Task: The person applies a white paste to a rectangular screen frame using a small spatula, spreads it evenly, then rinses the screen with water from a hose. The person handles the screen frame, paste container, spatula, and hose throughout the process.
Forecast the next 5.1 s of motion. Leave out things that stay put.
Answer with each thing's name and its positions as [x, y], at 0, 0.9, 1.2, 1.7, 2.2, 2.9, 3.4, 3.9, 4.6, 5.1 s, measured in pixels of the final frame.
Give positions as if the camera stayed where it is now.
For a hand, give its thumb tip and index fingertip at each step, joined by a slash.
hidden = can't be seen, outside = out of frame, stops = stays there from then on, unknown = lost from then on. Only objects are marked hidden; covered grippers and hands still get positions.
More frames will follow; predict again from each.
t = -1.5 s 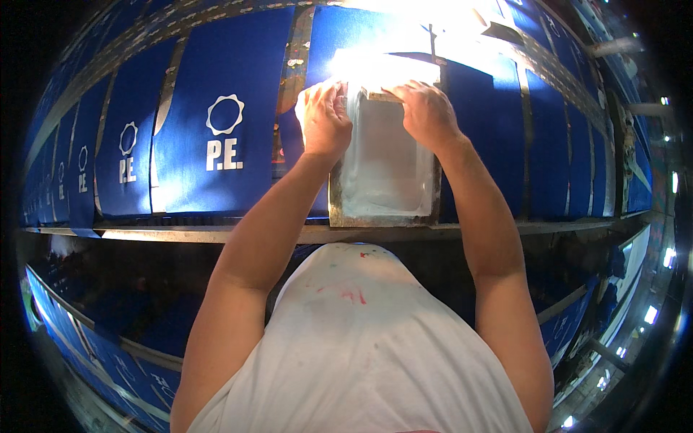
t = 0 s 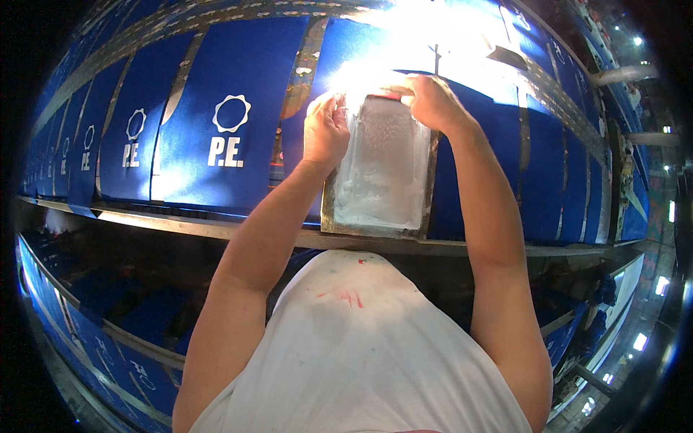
rectangular wooden printing screen frame: [381, 155] [381, 159] [377, 152] [381, 152] [389, 146] [401, 139] [466, 166] [473, 170] [474, 175] [477, 177]
small paint-stained squeegee with red stripe: [392, 92] [379, 224] [383, 220] [383, 220] [381, 223] [393, 216] [461, 227] [467, 228] [477, 218] [476, 225]
left hand: [339, 108]/[339, 96] [338, 106]/[338, 100] [334, 128]/[331, 114] [333, 175]/[331, 145] [338, 177]/[344, 163] [342, 162]/[343, 147] [423, 182]/[425, 169] [431, 184]/[430, 171] [433, 197]/[450, 155] [435, 200]/[450, 159]
right hand: [408, 98]/[401, 86] [381, 238]/[374, 219] [413, 164]/[417, 139] [382, 70]/[388, 67] [390, 56]/[398, 57] [444, 227]/[450, 193] [495, 235]/[493, 210] [492, 239]/[499, 212] [488, 230]/[484, 216] [492, 238]/[484, 221]

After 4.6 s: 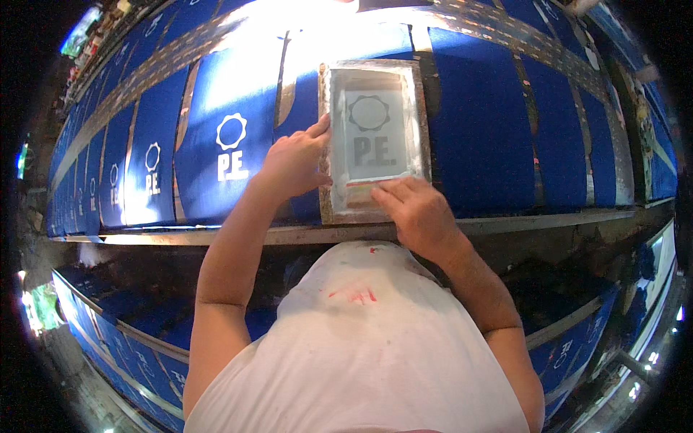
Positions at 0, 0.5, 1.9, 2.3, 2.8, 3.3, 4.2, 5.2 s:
small paint-stained squeegee with red stripe: [375, 194] [381, 203] [375, 150] [383, 147] [371, 88] [379, 183] [378, 216] [382, 216]
left hand: [321, 180]/[331, 127] [327, 183]/[337, 132] [325, 184]/[335, 136] [327, 182]/[338, 136] [325, 181]/[335, 134] [327, 172]/[331, 128] [329, 175]/[318, 140] [335, 176]/[339, 165]
right hand: [396, 208]/[378, 191] [407, 218]/[382, 197] [399, 154]/[369, 142] [397, 149]/[376, 142] [386, 91]/[370, 79] [400, 190]/[371, 176] [365, 61]/[369, 53] [448, 152]/[455, 130]

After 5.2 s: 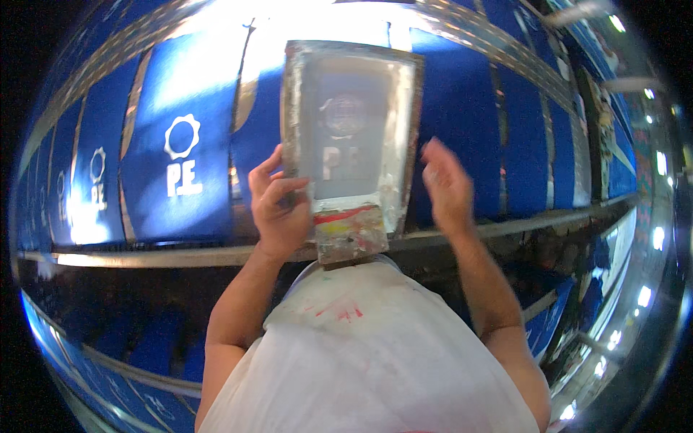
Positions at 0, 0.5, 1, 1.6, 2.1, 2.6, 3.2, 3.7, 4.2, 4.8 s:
rectangular wooden printing screen frame: [350, 141] [375, 128] [461, 150] [465, 152] stops
small paint-stained squeegee with red stripe: [350, 233] [373, 218] [458, 219] [461, 215] [468, 213] [472, 208] [466, 132] [466, 104] [476, 201] [466, 121]
left hand: [298, 190]/[303, 179] [318, 171]/[316, 158] [422, 177]/[426, 171] [422, 177]/[425, 171] [421, 164]/[431, 142] [422, 160]/[428, 146] [418, 169]/[428, 148] [418, 173]/[427, 154] [425, 168]/[430, 147] [419, 168]/[423, 147]
right hand: [421, 166]/[429, 140] [424, 229]/[431, 191] [490, 225]/[491, 199] [489, 227]/[498, 197] [484, 227]/[481, 210] [494, 217]/[484, 203] [485, 145]/[471, 127] [481, 110]/[469, 94] [490, 197]/[477, 192] [482, 129]/[466, 116]

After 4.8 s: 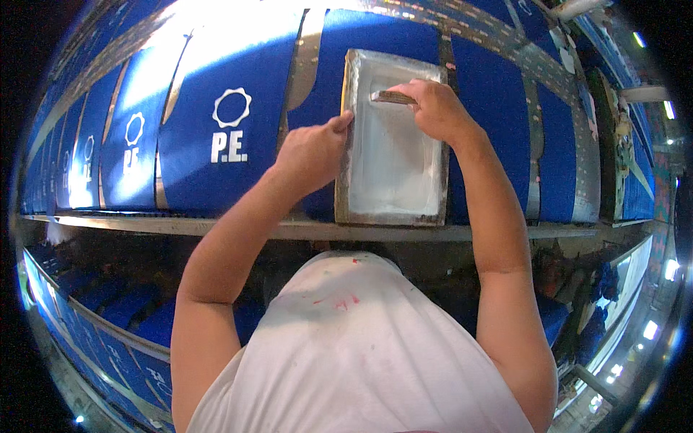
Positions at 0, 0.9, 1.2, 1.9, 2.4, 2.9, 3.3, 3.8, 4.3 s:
rectangular wooden printing screen frame: [394, 139] [389, 139] [392, 135] [401, 128] [401, 126] [483, 143] [501, 153] [499, 154] [487, 155]
small paint-stained squeegee with red stripe: [396, 99] [390, 212] [390, 212] [398, 211] [387, 210] [464, 210] [482, 212] stops
left hand: [326, 151]/[337, 130] [341, 164]/[328, 129] [342, 166]/[333, 131] [348, 172]/[355, 159] [348, 164]/[351, 157] [437, 165]/[441, 159] [458, 173]/[462, 167] [454, 171]/[454, 161] [467, 102]/[473, 85]
right hand: [413, 105]/[390, 92] [424, 88]/[425, 63] [380, 47]/[386, 48] [411, 18]/[411, 22] [446, 210]/[451, 182] [511, 217]/[510, 194] [523, 221]/[522, 201] [520, 219]/[522, 199] [510, 227]/[510, 213]

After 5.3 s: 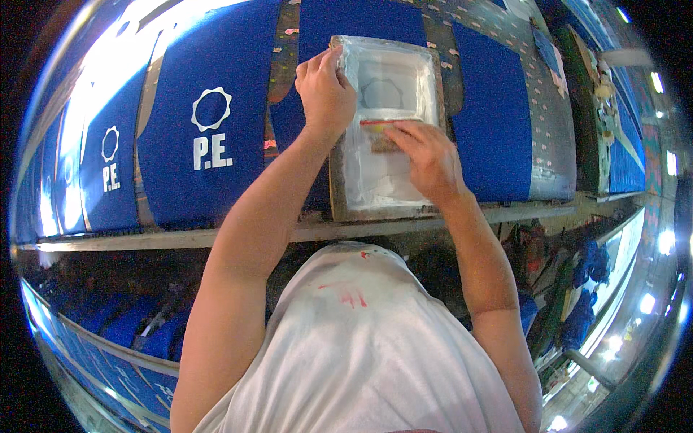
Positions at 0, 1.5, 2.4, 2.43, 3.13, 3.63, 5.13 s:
small paint-stained squeegee with red stripe: [390, 135] [383, 177] [394, 71] [394, 63] [391, 187] [460, 166] [423, 161]
left hand: [337, 72]/[338, 49] [333, 69]/[323, 50] [333, 76]/[329, 55] [334, 77]/[330, 56] [332, 66]/[323, 48] [329, 69]/[321, 55] [338, 164]/[343, 142]
right hand: [411, 146]/[390, 127] [408, 178]/[380, 169] [409, 78]/[385, 66] [409, 73]/[386, 60] [410, 196]/[390, 182] [506, 193]/[532, 180] [418, 8]/outside

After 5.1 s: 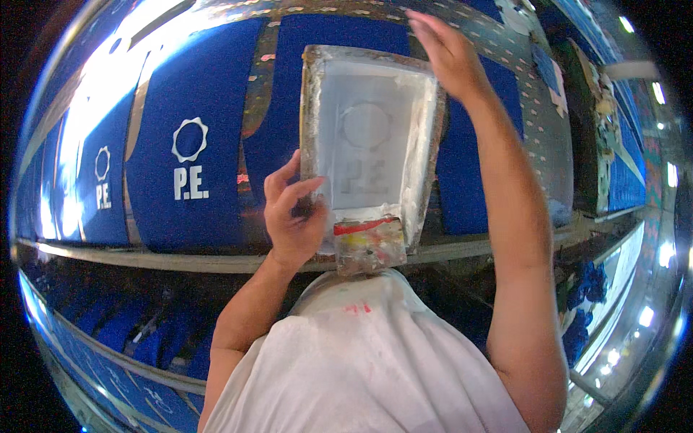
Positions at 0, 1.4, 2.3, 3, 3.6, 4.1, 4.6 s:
rectangular wooden printing screen frame: [370, 149] [495, 171] [494, 178] stops
small paint-stained squeegee with red stripe: [369, 244] [581, 239] [573, 231] [554, 155] [547, 135] [540, 217] [544, 136]
left hand: [317, 200]/[321, 179] [453, 190]/[452, 179] [456, 185]/[463, 166] [457, 195]/[457, 180] [462, 191]/[464, 171] [461, 193]/[463, 173] [459, 190]/[453, 174]
right hand: [414, 27]/[408, 14] [517, 243]/[518, 222] [518, 227]/[508, 215] [513, 158]/[502, 141] [515, 132]/[504, 116] [517, 229]/[503, 219] [511, 129]/[499, 114]

